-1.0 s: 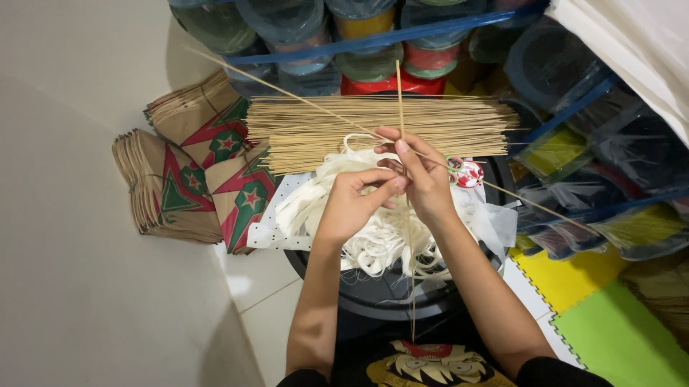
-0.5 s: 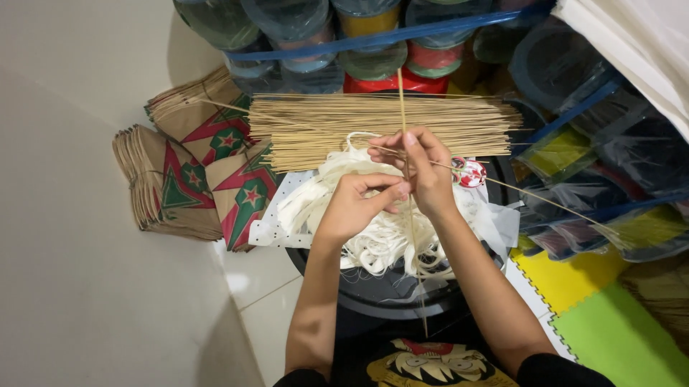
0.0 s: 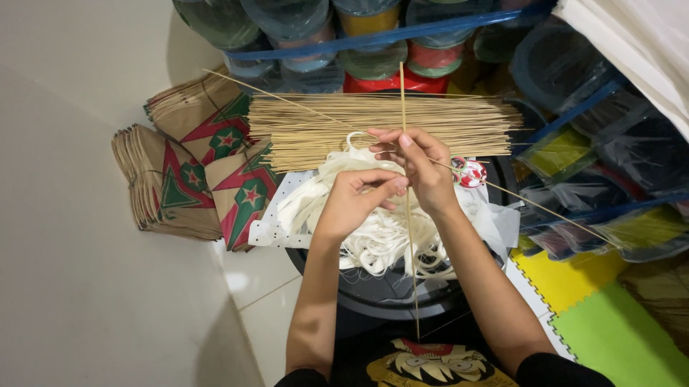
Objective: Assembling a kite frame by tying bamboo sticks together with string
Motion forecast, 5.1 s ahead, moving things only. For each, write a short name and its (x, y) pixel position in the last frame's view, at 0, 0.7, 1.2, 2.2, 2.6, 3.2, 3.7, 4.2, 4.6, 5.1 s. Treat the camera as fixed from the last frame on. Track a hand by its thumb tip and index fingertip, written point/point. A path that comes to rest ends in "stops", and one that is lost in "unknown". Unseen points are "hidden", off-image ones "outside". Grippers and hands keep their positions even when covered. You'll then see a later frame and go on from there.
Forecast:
cross-shaped bamboo kite frame with string: (406, 159) (383, 149) (380, 129) (383, 133) (388, 129) (391, 129) (392, 127) (385, 135) (385, 140) (380, 137)
left hand: (405, 183)/(409, 176) (386, 163)/(388, 156) (375, 143)/(378, 138) (382, 149)/(383, 143) (387, 155)/(390, 149) (388, 154)/(389, 148) (383, 152)/(382, 147) (360, 151)/(357, 153) (342, 149)/(339, 154) (348, 143)/(344, 148)
right hand: (405, 135)/(384, 137) (391, 149)/(384, 136) (377, 124)/(376, 116) (400, 109)/(393, 100) (384, 119)/(380, 104) (387, 120)/(386, 85) (389, 121)/(387, 85) (381, 130)/(368, 86) stops

